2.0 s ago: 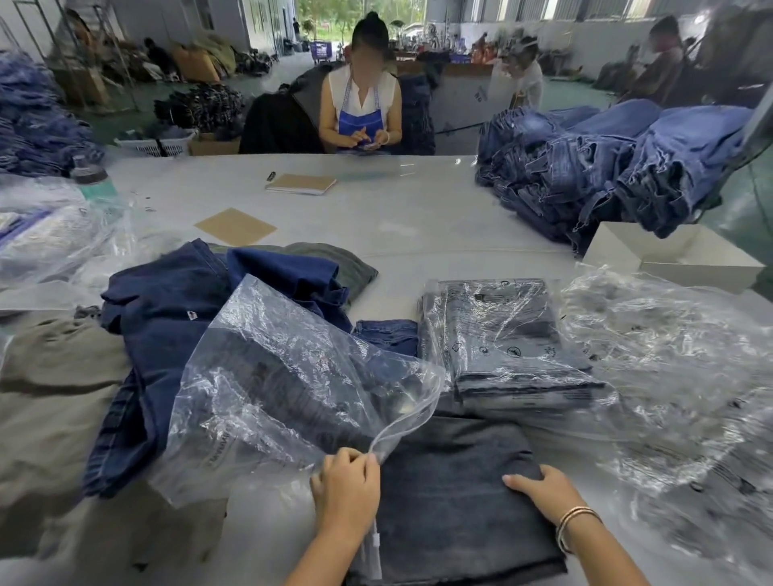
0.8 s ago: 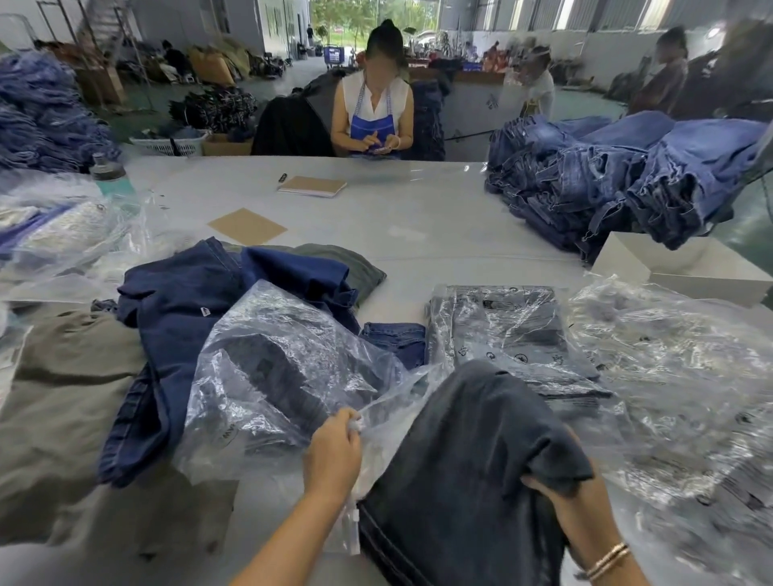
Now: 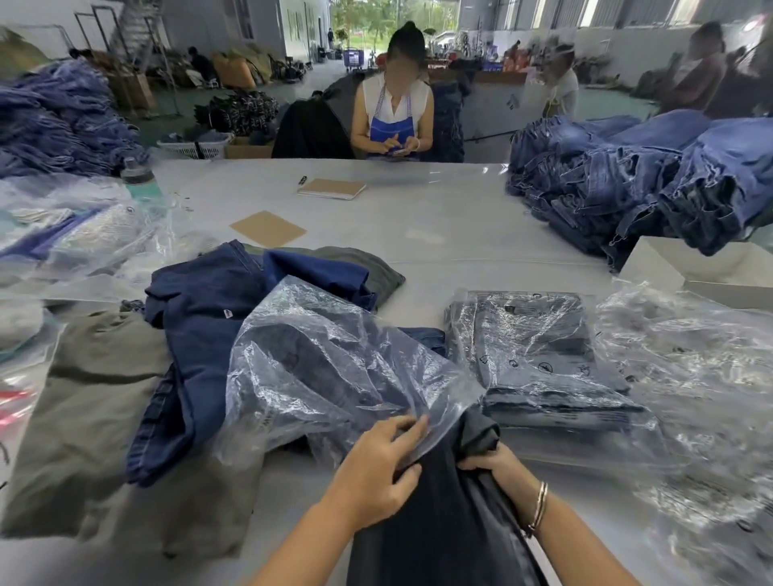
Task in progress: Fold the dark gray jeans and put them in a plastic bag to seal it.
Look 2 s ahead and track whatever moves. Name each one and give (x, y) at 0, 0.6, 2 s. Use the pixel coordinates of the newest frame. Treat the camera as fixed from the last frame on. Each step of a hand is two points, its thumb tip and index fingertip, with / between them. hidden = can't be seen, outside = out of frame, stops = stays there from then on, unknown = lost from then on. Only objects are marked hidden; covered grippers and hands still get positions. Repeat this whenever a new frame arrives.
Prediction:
dark gray jeans: (437, 501) (429, 481) (442, 484)
clear plastic zip bag: (338, 375) (374, 379) (357, 360)
left hand: (420, 462)/(430, 413) (382, 478)/(358, 443) (473, 412)/(464, 365)
right hand: (455, 477)/(446, 454) (459, 460)/(461, 453) (444, 460)/(428, 442)

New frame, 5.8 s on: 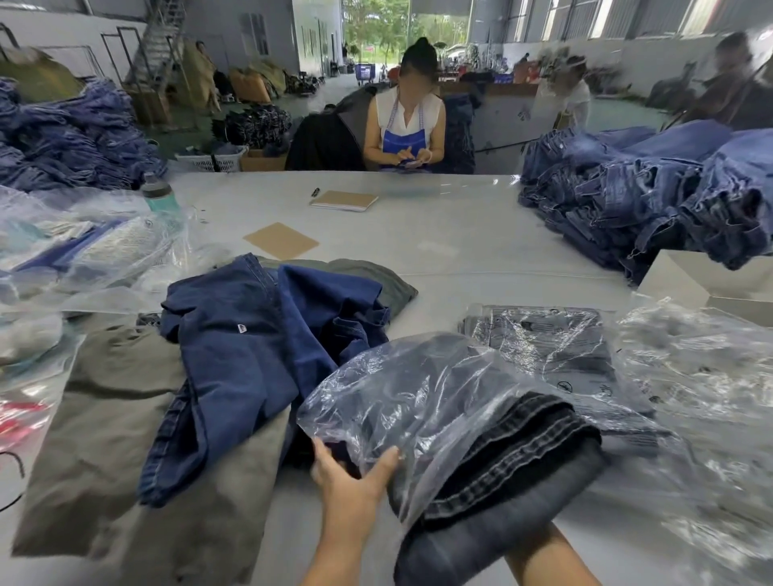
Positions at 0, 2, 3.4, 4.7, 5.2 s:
dark gray jeans: hidden (479, 411) (477, 438) (473, 446) (475, 446)
clear plastic zip bag: hidden (482, 417) (473, 451) stops

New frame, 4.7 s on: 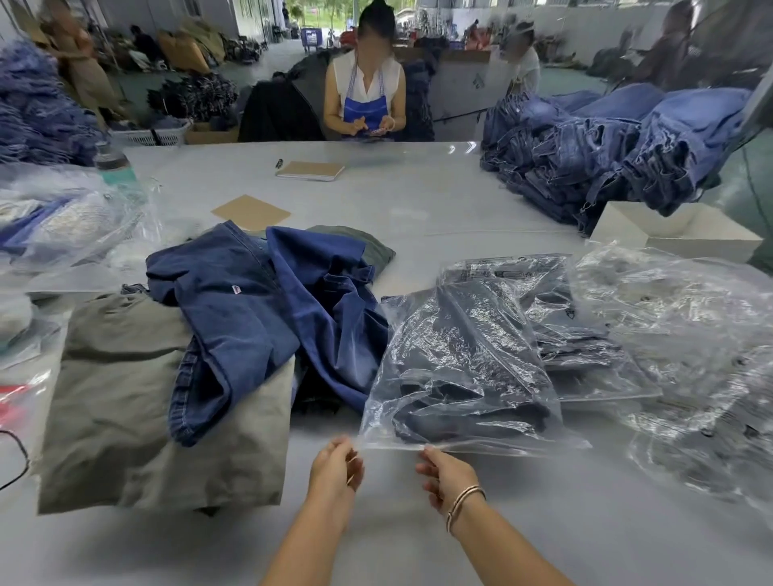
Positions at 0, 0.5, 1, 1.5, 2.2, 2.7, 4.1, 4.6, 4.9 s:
dark gray jeans: (465, 369) (466, 370) (468, 367) (467, 367) (459, 367) (465, 371) (536, 296) (535, 289) (535, 295)
clear plastic zip bag: (463, 377) (462, 374) (465, 372) (465, 374) (453, 372) (464, 374) (535, 303) (536, 296) (536, 305)
left hand: (351, 438)/(353, 440) (428, 451)/(437, 465) (421, 456)/(424, 464) (374, 453)/(379, 465) (361, 450)/(368, 464) (362, 453)/(371, 467) (504, 349)/(462, 316) (520, 356)/(503, 323) (430, 360)/(415, 319)
right hand: (424, 449)/(415, 459) (443, 445)/(440, 460) (446, 454)/(448, 465) (402, 448)/(389, 471) (509, 457)/(511, 471) (570, 454)/(570, 464) (560, 325)/(606, 292) (518, 334)/(533, 313) (519, 334)/(535, 313)

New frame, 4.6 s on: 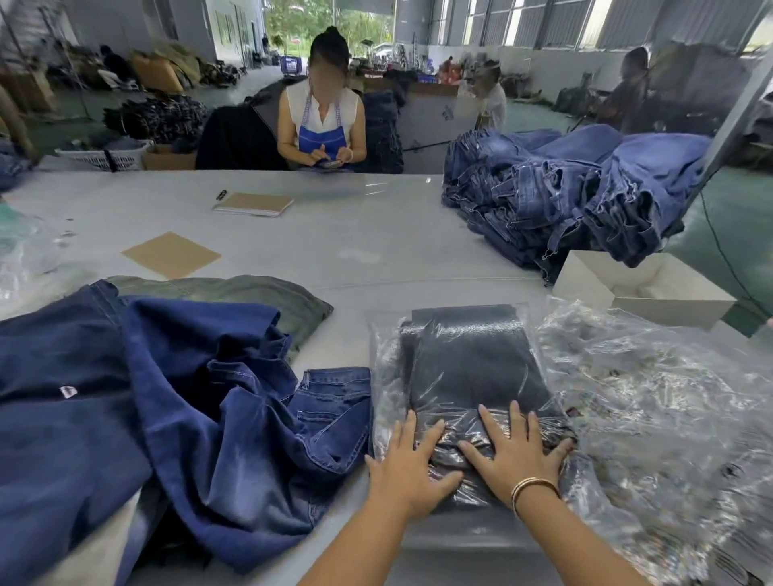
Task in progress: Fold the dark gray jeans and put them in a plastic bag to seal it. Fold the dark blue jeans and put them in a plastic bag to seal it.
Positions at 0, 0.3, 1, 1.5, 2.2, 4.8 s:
dark gray jeans: (473, 393) (475, 399) (400, 404) stops
clear plastic zip bag: (473, 405) (475, 413) (389, 412) stops
dark blue jeans: (248, 417) (248, 417) (269, 503) (415, 511) (368, 484) (481, 496)
left hand: (460, 472)/(443, 420) (351, 468)/(335, 409) outside/(338, 563) (246, 539)/(228, 495) (487, 547)/(447, 431) (478, 448)/(478, 418)
right hand: (460, 438)/(482, 402) (461, 438)/(483, 402) outside/(327, 537) (531, 504)/(484, 448) (462, 455)/(460, 432) (657, 437)/(683, 407)

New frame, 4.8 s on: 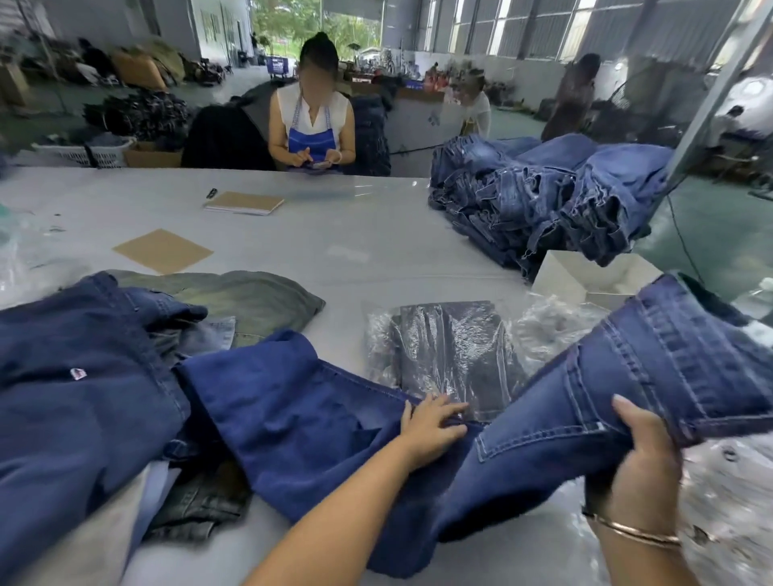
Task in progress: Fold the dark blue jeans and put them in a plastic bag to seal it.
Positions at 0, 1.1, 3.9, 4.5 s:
dark blue jeans: (465, 465) (334, 497) (201, 547) (365, 529)
left hand: (463, 423)/(463, 399) (292, 527)/(289, 520) (26, 578)/(151, 500) outside/(335, 534)
right hand: (610, 396)/(630, 369) (359, 481)/(389, 430) (423, 377)/(354, 357) (502, 485)/(491, 476)

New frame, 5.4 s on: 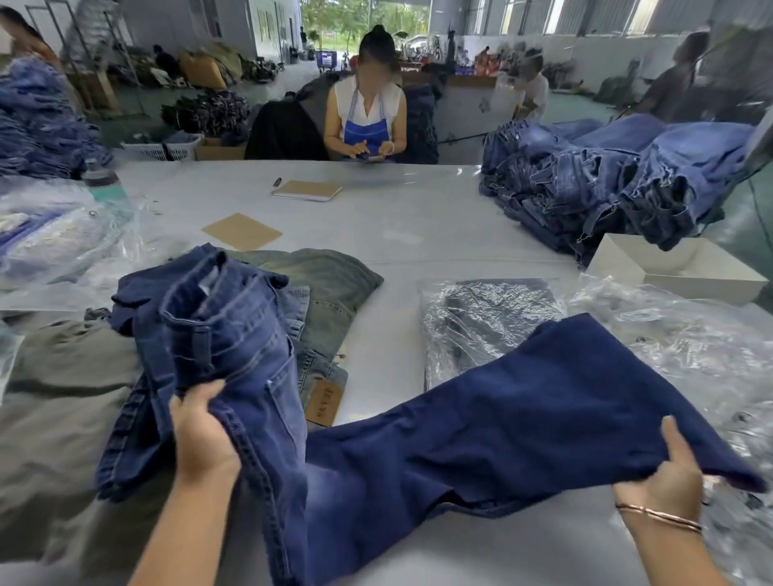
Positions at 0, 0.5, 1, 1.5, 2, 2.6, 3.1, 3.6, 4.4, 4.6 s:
dark blue jeans: (405, 465) (435, 463) (421, 467) (389, 487) (387, 487) (389, 495) (384, 496) (394, 509) (385, 508) (384, 499)
left hand: (218, 379)/(209, 362) (324, 414)/(348, 373) (423, 536)/(425, 480) (313, 482)/(322, 493) (280, 481)/(285, 477) (272, 493)/(284, 483) (277, 509)/(270, 488) (308, 504)/(288, 482) (274, 492)/(281, 444) (318, 505)/(338, 459)
right hand: (660, 409)/(627, 387) (721, 402)/(674, 378) (463, 438)/(458, 415) (407, 543)/(379, 501) (347, 535)/(356, 491) (302, 514)/(294, 462) (354, 521)/(341, 495) (462, 510)/(461, 494) (411, 532)/(419, 486) (394, 548)/(403, 508)

